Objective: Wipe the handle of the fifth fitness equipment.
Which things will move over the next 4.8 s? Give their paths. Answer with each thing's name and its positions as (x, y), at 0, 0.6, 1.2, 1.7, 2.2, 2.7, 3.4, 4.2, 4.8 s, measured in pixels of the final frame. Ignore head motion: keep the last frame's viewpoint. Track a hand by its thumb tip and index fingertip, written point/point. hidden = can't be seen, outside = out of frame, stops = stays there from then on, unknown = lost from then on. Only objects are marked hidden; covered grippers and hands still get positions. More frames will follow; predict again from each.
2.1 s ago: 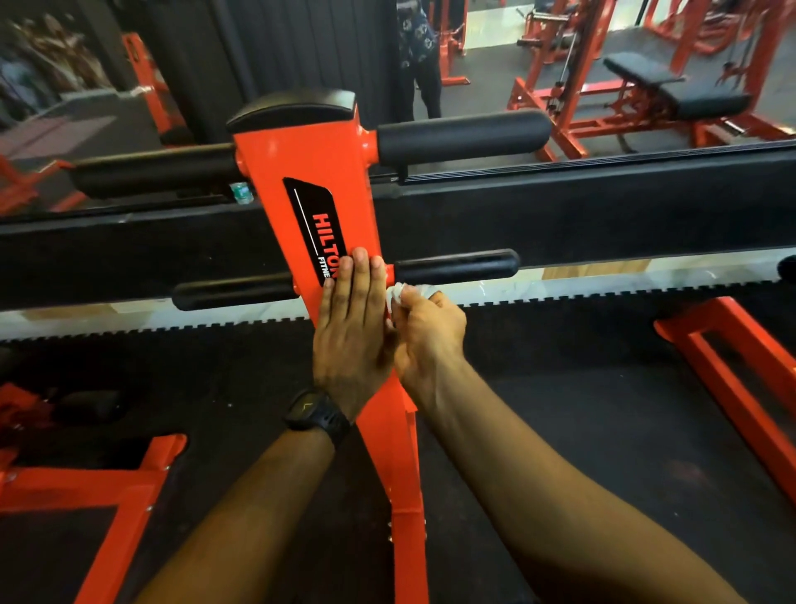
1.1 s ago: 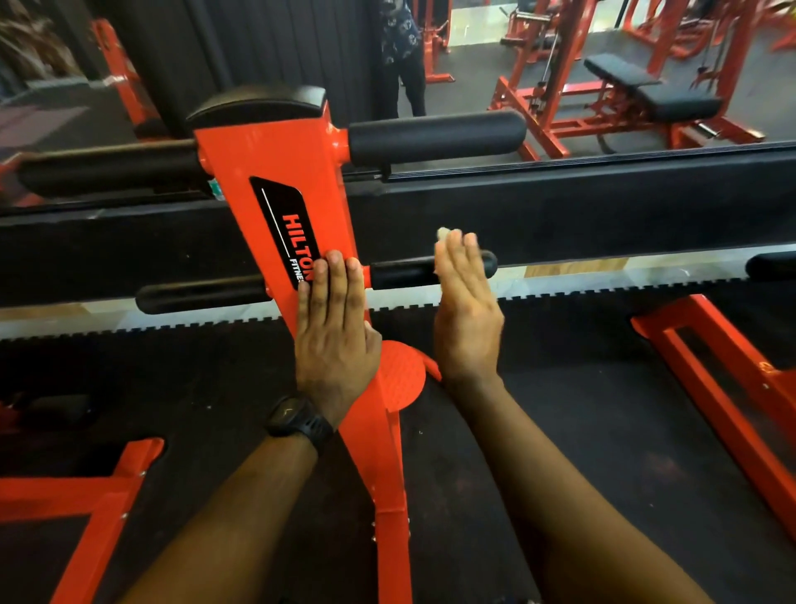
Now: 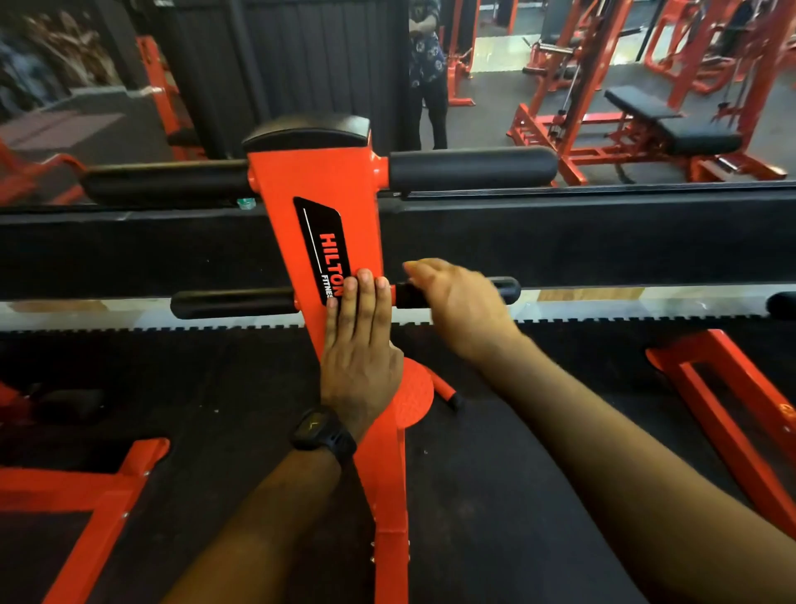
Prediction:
crumpled white wipe: hidden hidden hidden (476, 275) (470, 289) (482, 285) (501, 280) (479, 311) (437, 274)
right hand: (436, 292)/(421, 271) (451, 292)/(432, 269) (453, 295)/(435, 284) (497, 291)/(478, 281) (496, 314)/(475, 277) (453, 285)/(438, 277) (507, 291)/(499, 294) (454, 317)/(474, 307) (435, 296)/(426, 260)

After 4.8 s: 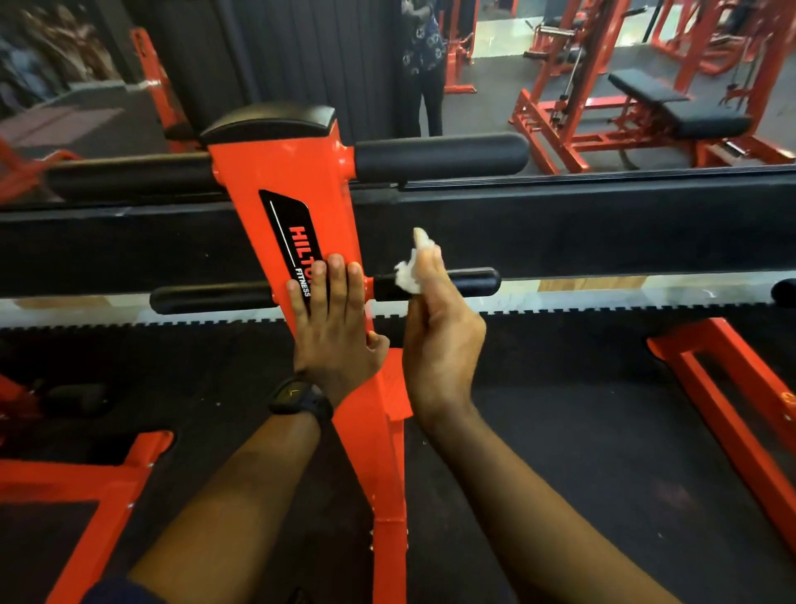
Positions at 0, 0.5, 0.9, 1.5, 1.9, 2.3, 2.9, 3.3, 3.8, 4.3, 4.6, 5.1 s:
crumpled white wipe: (412, 266) (428, 279) (460, 276) (378, 173) (374, 140) (399, 136) (435, 130) (454, 135) (386, 151) (381, 123) (380, 136) (399, 130)
left hand: (372, 327)/(348, 258) (369, 333)/(348, 257) (370, 332)/(350, 256) (360, 291)/(332, 214) (348, 212)/(308, 92) (347, 216)/(310, 107) stops
right hand: (410, 289)/(401, 252) (448, 279)/(440, 270) (481, 286)/(470, 258) (397, 206)/(393, 169) (401, 181)/(379, 134) (430, 196)/(403, 138) (478, 206)/(448, 132) (473, 210)/(464, 129) (442, 186)/(400, 163) (413, 156)/(402, 92) (413, 146)/(393, 128) (416, 143)/(397, 118)

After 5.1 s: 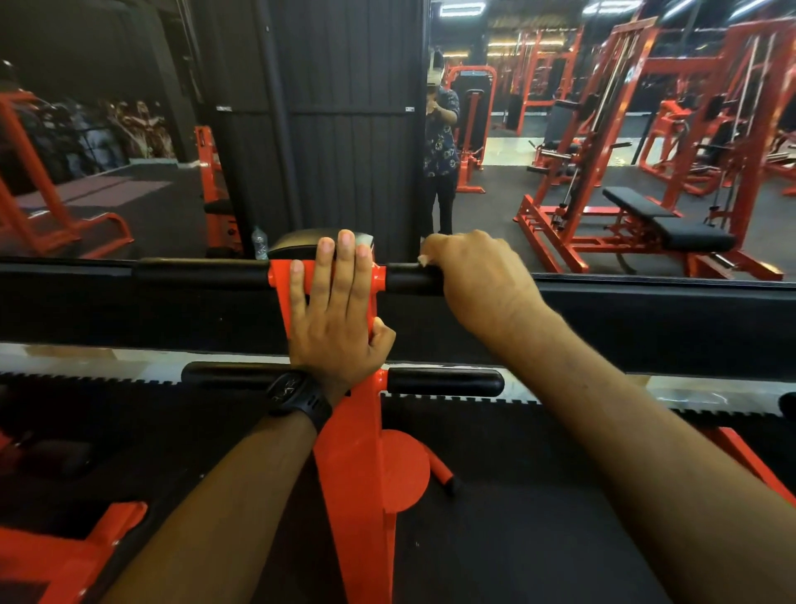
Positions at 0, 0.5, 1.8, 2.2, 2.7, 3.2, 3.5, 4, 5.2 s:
crumpled white wipe: (424, 258) hidden (391, 257) (445, 318) (454, 305) (502, 307) (475, 267) (480, 261) hidden
right hand: (438, 269)/(424, 248) (478, 278)/(465, 255) (398, 304)/(390, 269) (443, 318)/(446, 308) (440, 296)/(446, 285) (500, 307)/(510, 289) (488, 307)/(495, 250) (495, 313)/(489, 260) (406, 277)/(396, 250)

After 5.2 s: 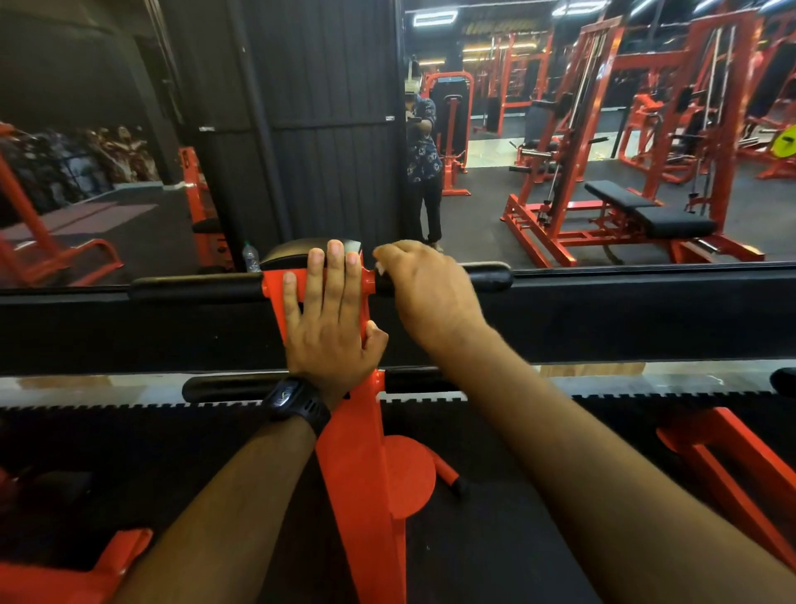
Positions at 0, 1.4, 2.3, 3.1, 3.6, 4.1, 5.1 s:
crumpled white wipe: hidden (490, 271) (438, 271) (394, 258) (407, 271) (422, 270) (453, 298)
right hand: (393, 278)/(382, 253) (471, 306)/(500, 263) (449, 314)/(437, 267) (404, 270)/(397, 254) (431, 305)/(409, 277) (448, 310)/(430, 275) (421, 300)/(426, 287)

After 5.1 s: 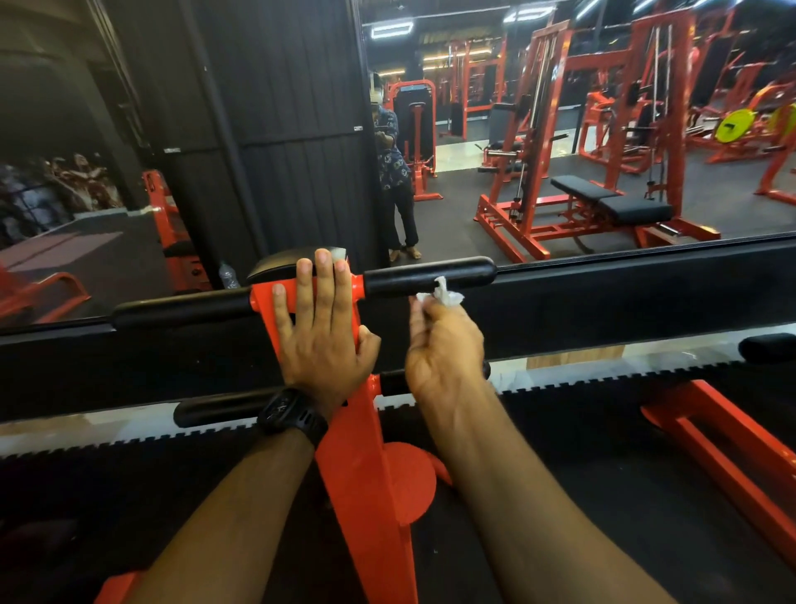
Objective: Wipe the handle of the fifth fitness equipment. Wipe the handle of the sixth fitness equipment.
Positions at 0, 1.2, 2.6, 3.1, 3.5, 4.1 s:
crumpled white wipe: (442, 295) (458, 266) outside hidden hidden hidden
left hand: (354, 324)/(330, 257) (376, 334)/(361, 263) outside unknown
right hand: (410, 300)/(414, 287) (472, 305)/(470, 252) outside unknown

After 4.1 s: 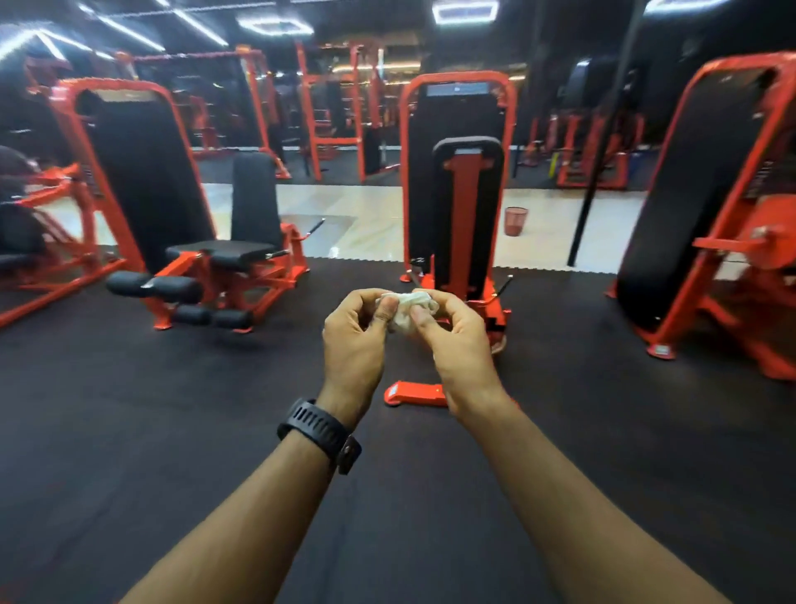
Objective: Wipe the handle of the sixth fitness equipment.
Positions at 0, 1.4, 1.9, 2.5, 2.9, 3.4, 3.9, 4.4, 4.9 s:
crumpled white wipe: (409, 308) (554, 234) (548, 238) (518, 266) (499, 290) (496, 293) (501, 288) (505, 291) (497, 287)
left hand: (393, 300)/(397, 300) (542, 236)/(542, 234) (544, 243)/(542, 242) (514, 278)/(505, 275) (506, 299)/(490, 293) (506, 304)/(491, 294) (506, 305)/(491, 294) stops
right hand: (414, 310)/(412, 294) (554, 237)/(554, 228) (550, 240)/(550, 235) (519, 267)/(516, 266) (509, 291)/(499, 289) stops

